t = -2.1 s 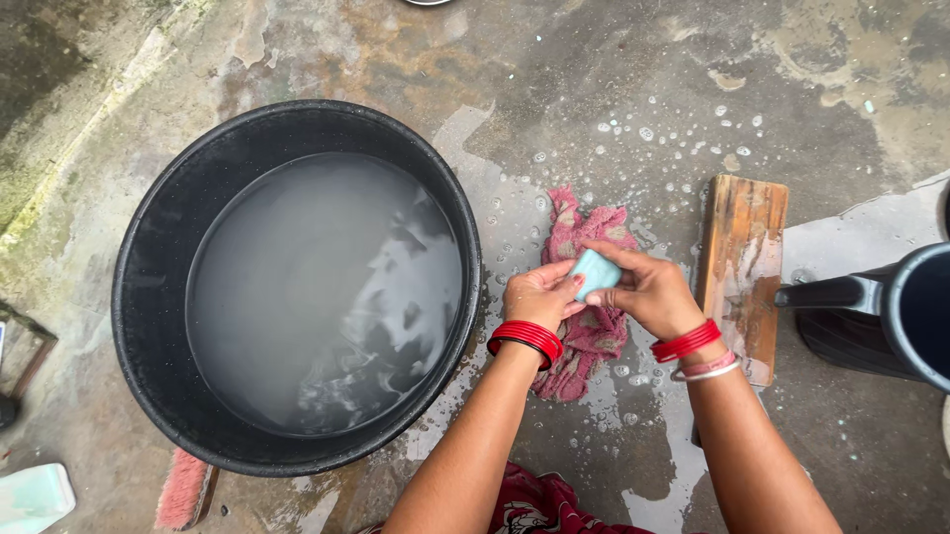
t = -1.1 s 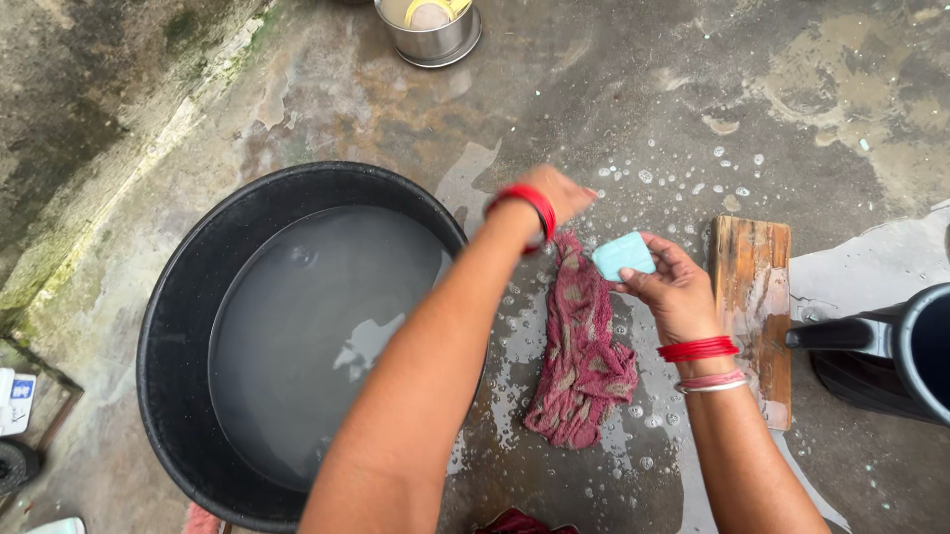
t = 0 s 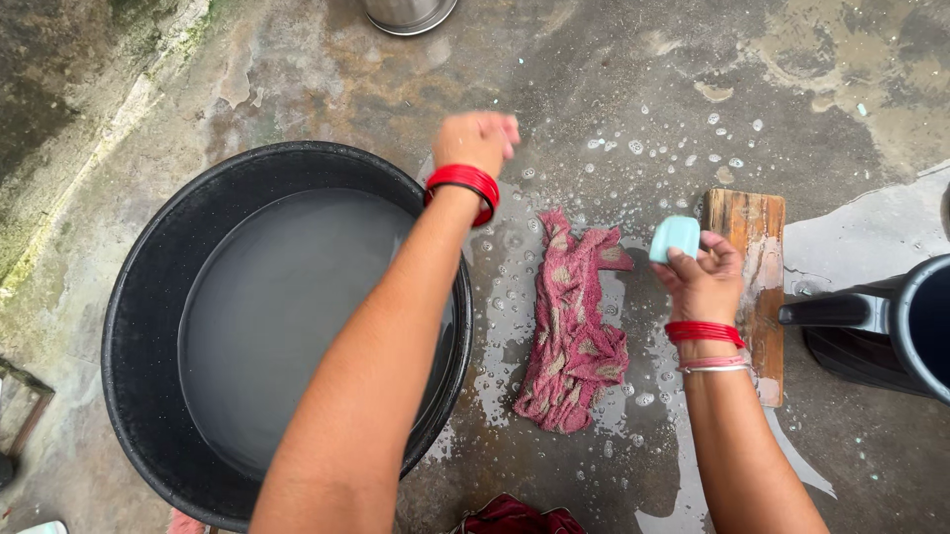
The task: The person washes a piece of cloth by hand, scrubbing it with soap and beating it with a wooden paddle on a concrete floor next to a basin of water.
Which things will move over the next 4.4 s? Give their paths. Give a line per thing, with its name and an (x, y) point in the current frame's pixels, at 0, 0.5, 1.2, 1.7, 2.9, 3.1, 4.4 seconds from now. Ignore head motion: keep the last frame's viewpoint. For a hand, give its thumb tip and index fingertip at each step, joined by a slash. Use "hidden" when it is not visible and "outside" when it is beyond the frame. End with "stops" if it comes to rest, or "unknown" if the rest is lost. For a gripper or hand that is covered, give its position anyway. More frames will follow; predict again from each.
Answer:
light blue soap bar: (675, 239) (638, 252) (627, 257) (664, 264) (666, 308) stops
left hand: (497, 122)/(513, 129) (591, 181)/(575, 192) (557, 191)/(568, 196) (539, 175)/(551, 187) (380, 33)/(451, 94) (373, 28)/(470, 79) (447, 100)/(474, 120)
right hand: (677, 252)/(699, 237) (647, 274)/(667, 246) (627, 277)/(632, 256) (675, 265)/(669, 260) (390, 60)/(393, 58) (417, 70)/(431, 52) (485, 129)/(464, 121)

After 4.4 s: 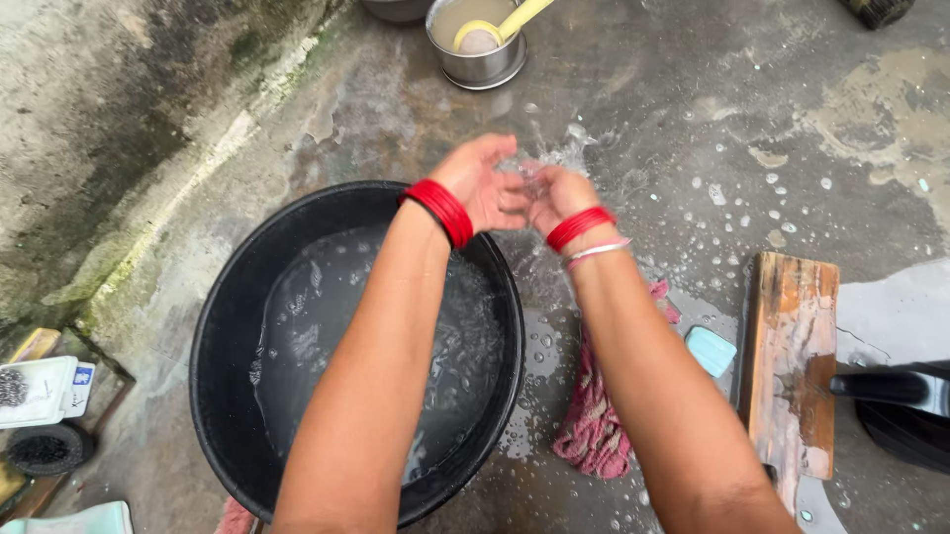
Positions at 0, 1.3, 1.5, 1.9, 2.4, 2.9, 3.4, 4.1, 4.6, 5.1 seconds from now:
light blue soap bar: (710, 350) hidden hidden hidden hidden hidden hidden (701, 394) hidden hidden
pink patterned cloth: (594, 408) (624, 394) (626, 377) (626, 378) (623, 387) (618, 377) (626, 370) (628, 371) (626, 314) (658, 321)
left hand: (508, 142)/(528, 159) (617, 391)/(592, 335) (616, 399)/(585, 341) (620, 400)/(591, 355) (629, 401)/(592, 349) (622, 388)/(598, 349) (620, 391)/(589, 340) (622, 374)/(592, 329) (631, 395)/(595, 328) (619, 405)/(593, 343)
right hand: (537, 168)/(519, 161) (586, 317)/(589, 268) (590, 319)/(587, 275) (597, 298)/(602, 262) (607, 331)/(603, 285) (604, 324)/(616, 274) (610, 314)/(615, 273) (680, 394)/(680, 370) (610, 345)/(608, 309) (597, 355)/(607, 306)

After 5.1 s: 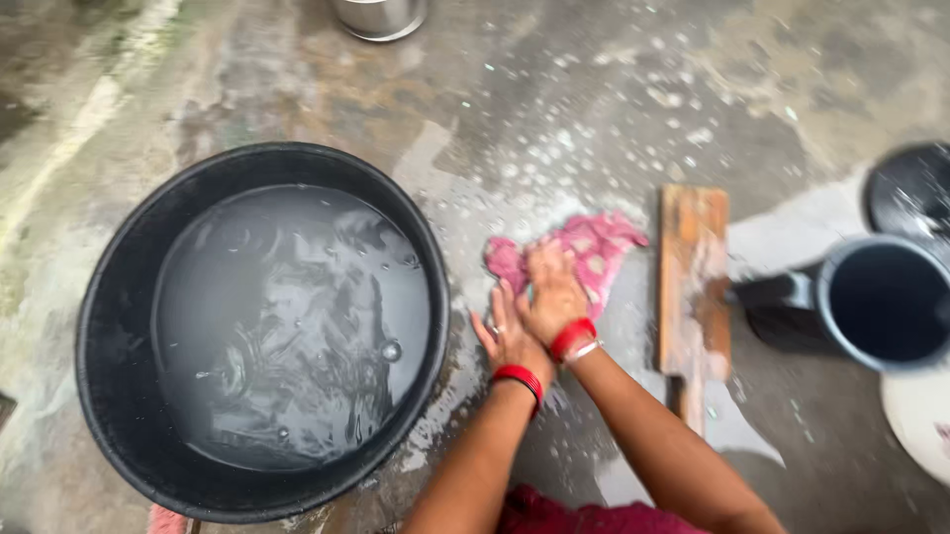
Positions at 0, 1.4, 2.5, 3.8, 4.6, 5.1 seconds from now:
pink patterned cloth: (576, 263) (591, 256) (564, 276) (558, 249) (548, 235) (559, 222)
wooden washing paddle: (693, 283) (573, 291) (643, 180) (582, 270) (673, 135) (694, 129)
left hand: (547, 346)/(520, 291) (521, 303)/(499, 273) (531, 315)/(489, 296) (562, 322)/(500, 281) (516, 300)/(490, 276) (552, 250)/(537, 219)
right hand: (523, 301)/(529, 254) (607, 392)/(634, 367) (641, 354)/(646, 353) (625, 363)/(662, 335) (656, 333)/(664, 319) (667, 329)/(672, 327)

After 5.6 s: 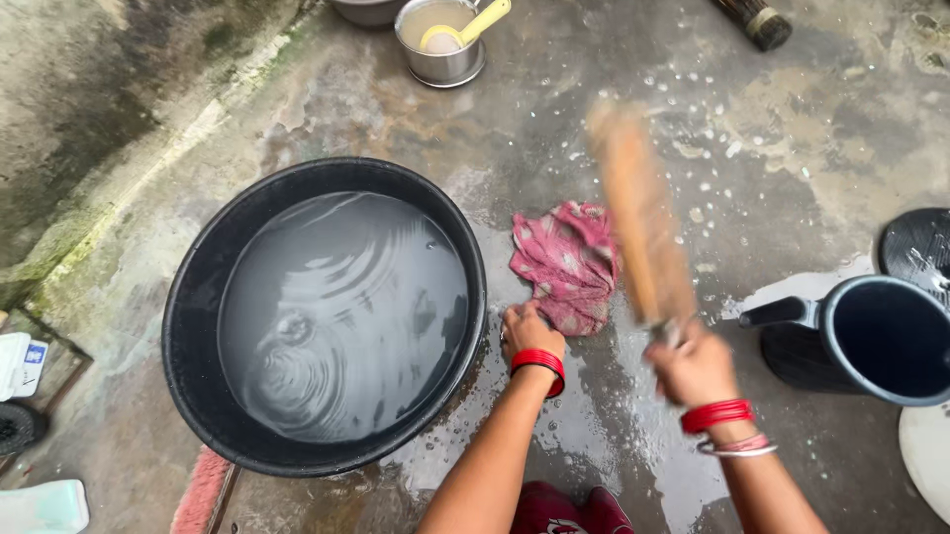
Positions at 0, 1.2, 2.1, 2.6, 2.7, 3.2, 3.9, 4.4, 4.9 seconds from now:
pink patterned cloth: (567, 264) (585, 247) (600, 237) (574, 254) (573, 273) (556, 267) (573, 227) (579, 262) (590, 264)
wooden washing paddle: (643, 223) (802, 131) (587, 277) (596, 289) (598, 264) (581, 266) (829, 158) (647, 187) (659, 220)
left hand: (550, 334)/(534, 304) (551, 309)/(539, 285) (559, 294)/(542, 256) (548, 299)/(534, 277) (543, 275)/(535, 252) (427, 236)/(435, 234) (579, 255)/(578, 227) (550, 356)/(536, 311) (590, 276)/(569, 269)
right hand: (653, 354)/(661, 358) (697, 300)/(711, 301) (610, 348)/(634, 340) (624, 363)/(644, 357) (627, 363)/(641, 365) (604, 361)/(616, 364) (749, 253)/(754, 264) (645, 313)/(649, 316) (659, 340)/(660, 347)

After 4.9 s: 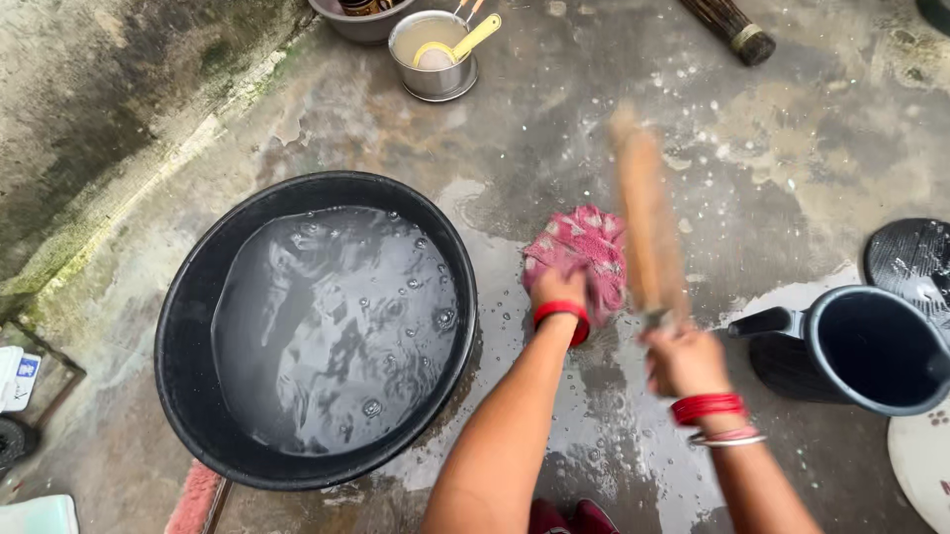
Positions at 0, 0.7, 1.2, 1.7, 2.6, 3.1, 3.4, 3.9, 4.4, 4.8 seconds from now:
pink patterned cloth: (580, 261) (569, 242) (583, 252) (624, 340) (550, 292) (611, 307) (598, 318) (570, 319) (572, 301) (600, 292)
wooden washing paddle: (649, 217) (790, 106) (681, 174) (592, 323) (609, 291) (851, 144) (655, 273) (603, 310) (621, 308) (845, 116)
left hand: (581, 273)/(560, 266) (529, 282)/(522, 264) (573, 223)/(568, 225) (566, 346)/(539, 310) (522, 270)/(509, 259) (576, 303)/(591, 299) (599, 369)/(571, 314) (532, 335)/(489, 297) (565, 310)/(539, 284) (618, 315)/(614, 277)
right hand: (648, 336)/(650, 344) (693, 274)/(693, 278) (669, 308)/(670, 316) (619, 408)/(640, 395) (637, 384)/(662, 369) (733, 292)/(756, 287) (671, 399)/(677, 400) (631, 409)/(647, 398) (644, 407)/(657, 411) (762, 262)/(764, 275)

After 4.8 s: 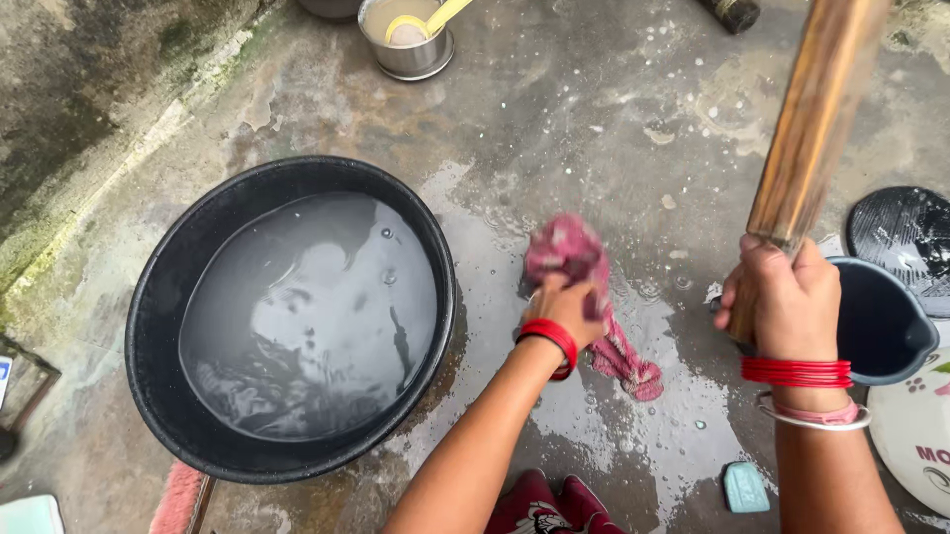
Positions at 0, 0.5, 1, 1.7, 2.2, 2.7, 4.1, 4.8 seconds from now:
pink patterned cloth: (580, 289) (572, 303) (536, 324) (536, 324) (569, 306) (579, 302) (533, 260) (556, 255)
wooden washing paddle: (815, 111) (718, 129) (569, 290) (561, 295) (671, 177) (846, 118) (575, 270) (619, 188)
left hand: (598, 312)/(594, 273) (506, 271)/(505, 248) (372, 273)/(379, 266) (363, 283)/(375, 278) (567, 313)/(544, 293) (574, 321)/(572, 301) (539, 340)/(527, 299) (558, 242)/(529, 236)
right hand: (736, 258)/(739, 271) (655, 333)/(659, 335) (602, 363)/(633, 349) (579, 390)/(631, 339) (670, 322)/(671, 322) (740, 257)/(766, 248) (599, 354)/(621, 337) (634, 314)/(639, 315)

